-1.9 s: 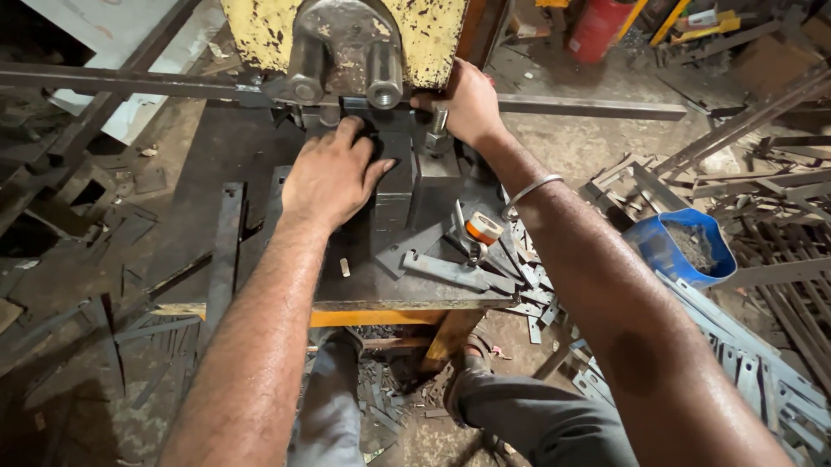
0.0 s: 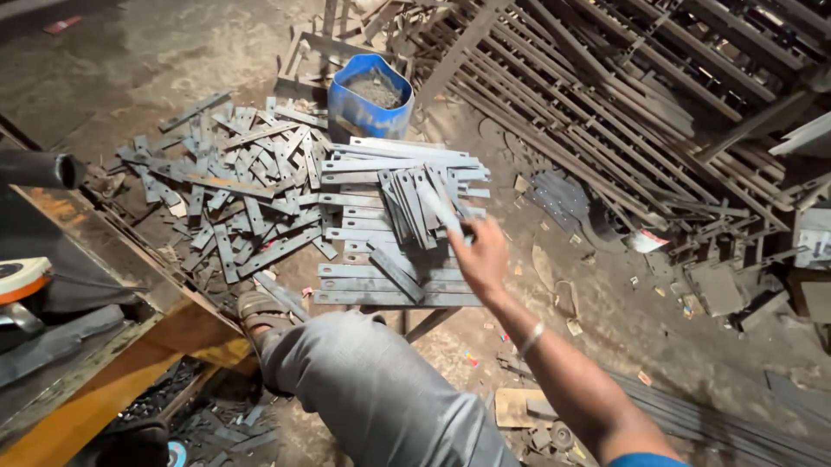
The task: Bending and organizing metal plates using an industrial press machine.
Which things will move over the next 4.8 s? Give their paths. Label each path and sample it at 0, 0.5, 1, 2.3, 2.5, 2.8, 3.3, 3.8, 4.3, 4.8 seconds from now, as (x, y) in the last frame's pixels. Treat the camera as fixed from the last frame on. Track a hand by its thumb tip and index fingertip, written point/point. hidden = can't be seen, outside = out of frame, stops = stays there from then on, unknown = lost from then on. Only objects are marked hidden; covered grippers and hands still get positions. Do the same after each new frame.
short grey slotted metal plate: (440, 209) (440, 186) hidden hidden hidden hidden hidden hidden hidden hidden
short grey slotted metal plate: (396, 263) (402, 251) (398, 241) outside outside outside outside outside outside outside
right hand: (450, 232)/(460, 227) (408, 268)/(421, 255) (406, 251)/(409, 251) outside outside outside outside outside outside outside

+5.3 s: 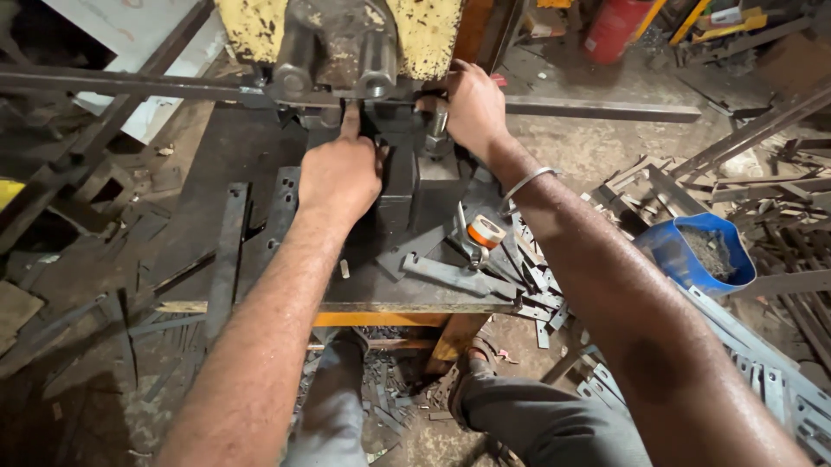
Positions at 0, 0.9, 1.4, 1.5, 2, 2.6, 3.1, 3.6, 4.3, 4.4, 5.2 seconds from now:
short grey slotted metal plate: (397, 102) (407, 109) (411, 111) (414, 110) (531, 154) (758, 453) (757, 407) (778, 373) hidden hidden hidden
short grey slotted metal plate: hidden hidden hidden hidden hidden (696, 403) (696, 403) (696, 403) (671, 366) (677, 380) outside
left hand: (378, 156)/(362, 159) (408, 241)/(388, 231) (421, 239)/(401, 225) (429, 240)/(410, 223) (491, 316)/(483, 299) (757, 434)/(753, 439) (659, 420)/(650, 404) (497, 386)/(498, 370) (558, 417)/(560, 396) (576, 418)/(575, 391) (549, 457)/(584, 438)
right hand: (419, 103)/(432, 81) (431, 109)/(445, 84) (429, 114)/(452, 98) (433, 109)/(450, 95) (569, 176)/(575, 158) outside (749, 422)/(746, 422) (747, 380)/(765, 380) (675, 395)/(679, 387) (682, 413)/(686, 405) outside/(568, 446)

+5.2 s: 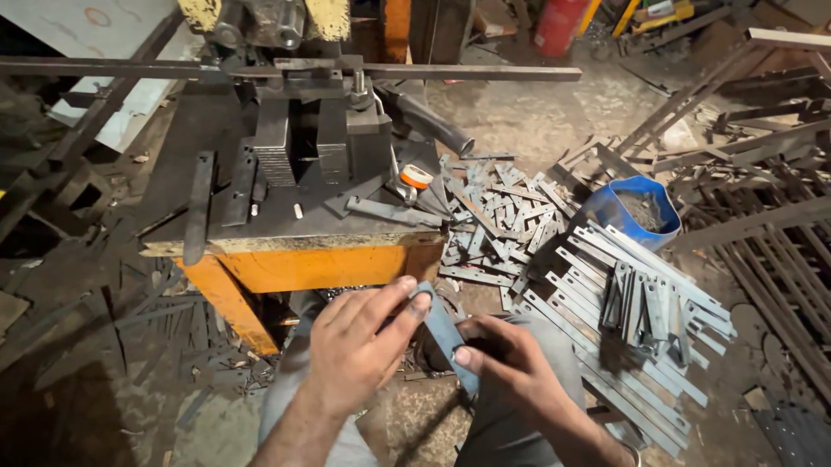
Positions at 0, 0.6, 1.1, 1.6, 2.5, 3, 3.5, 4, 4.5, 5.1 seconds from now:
short grey slotted metal plate: (447, 337) (397, 216) (422, 87) (369, 85) (335, 84) (337, 86) (341, 87) (334, 91) (332, 92) (337, 88)
left hand: (407, 321)/(423, 295) (382, 202)/(389, 215) (327, 114)/(322, 108) (327, 128)/(315, 123) (321, 128)/(304, 129) (310, 141)/(304, 130) (316, 142)/(308, 131) (327, 127)/(310, 125) (326, 126)/(310, 127) (334, 123)/(314, 125)
right hand: (460, 358)/(451, 340) (424, 247)/(431, 223) (442, 102)/(447, 89) (392, 92)/(398, 82) (362, 87)/(367, 63) (360, 87)/(369, 63) (363, 87)/(369, 64) (359, 89)/(375, 78) (360, 89)/(366, 64) (362, 87)/(367, 66)

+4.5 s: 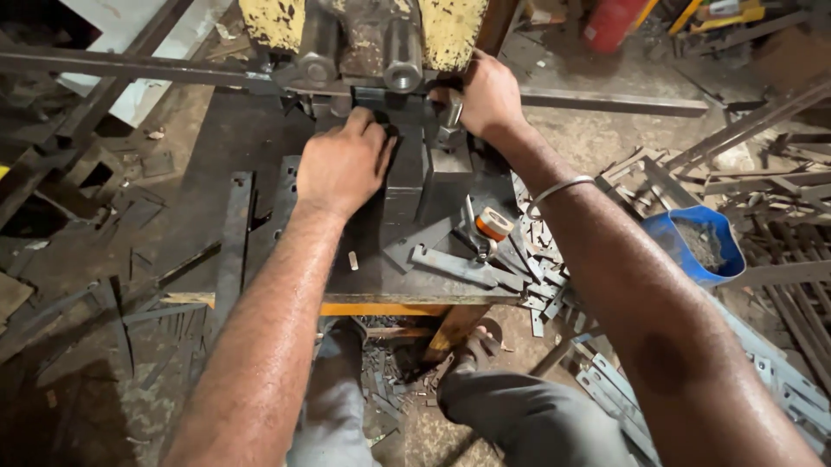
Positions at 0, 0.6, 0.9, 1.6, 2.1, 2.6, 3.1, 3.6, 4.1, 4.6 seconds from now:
short grey slotted metal plate: (400, 96) (407, 91) (410, 92) (415, 91) (540, 286) (592, 409) (556, 424) (531, 456) (531, 465) (533, 465)
left hand: (394, 141)/(374, 141) (402, 137)/(377, 137) (403, 140)/(378, 141) (402, 132)/(384, 134) (524, 302)/(522, 291) (575, 410)/(575, 411) (527, 391)/(532, 400) (517, 407)/(526, 433) (521, 416)/(531, 442) (520, 420)/(531, 435)
right hand: (434, 93)/(444, 62) (436, 91)/(446, 65) (439, 93)/(444, 70) (447, 95)/(446, 80) (554, 317)/(580, 293) (597, 452)/(627, 427) (589, 466)/(578, 440) outside outside outside

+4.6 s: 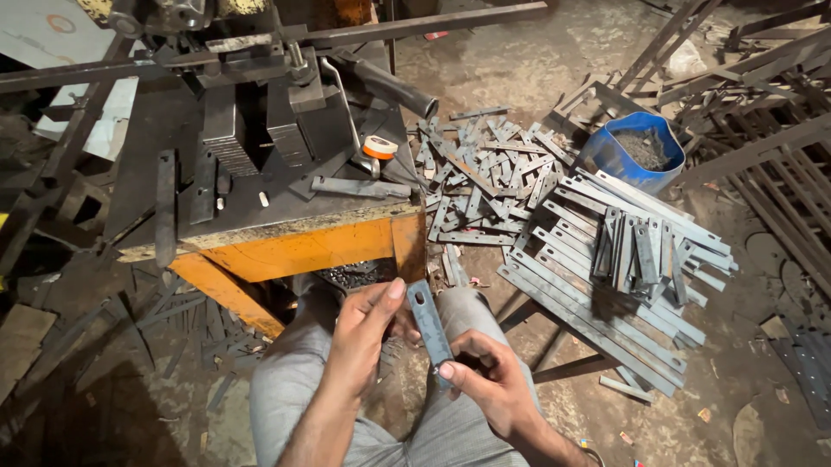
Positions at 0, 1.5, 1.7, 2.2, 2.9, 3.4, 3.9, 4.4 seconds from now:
left hand: (398, 287)/(419, 304) (418, 300)/(423, 300) (419, 302)/(422, 296) (419, 301)/(423, 297) (418, 300)/(422, 296) (417, 302)/(421, 300) (416, 300)/(422, 297) (405, 303)/(418, 293)

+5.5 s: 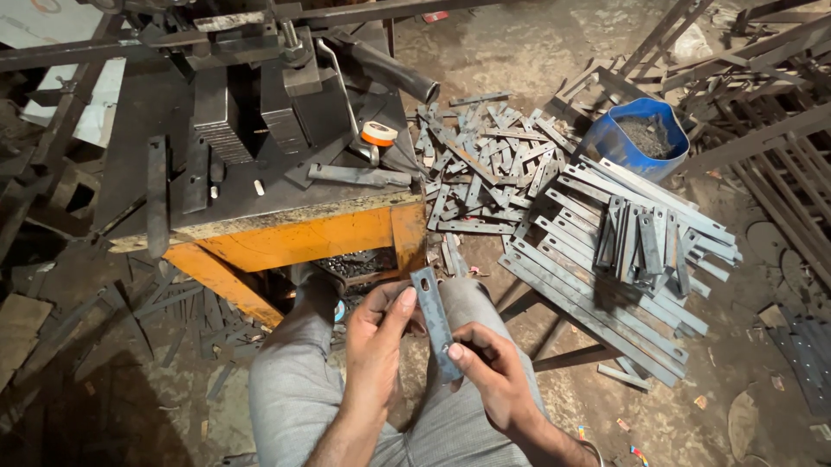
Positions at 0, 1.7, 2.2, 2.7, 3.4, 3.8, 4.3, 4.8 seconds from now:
short grey slotted metal plate: (436, 324) (556, 314) (631, 281) (655, 247) hidden hidden hidden hidden
bunch of short grey metal plates: (641, 244) (641, 244) (641, 244) (641, 244) (613, 253) (611, 258) (598, 255) (596, 261)
right hand: (454, 348)/(447, 351) (564, 333)/(559, 336) (631, 294)/(629, 298) (649, 255)/(654, 261) (642, 248)/(658, 262) (617, 246)/(649, 263) (609, 249)/(618, 261) (592, 257)/(611, 261)

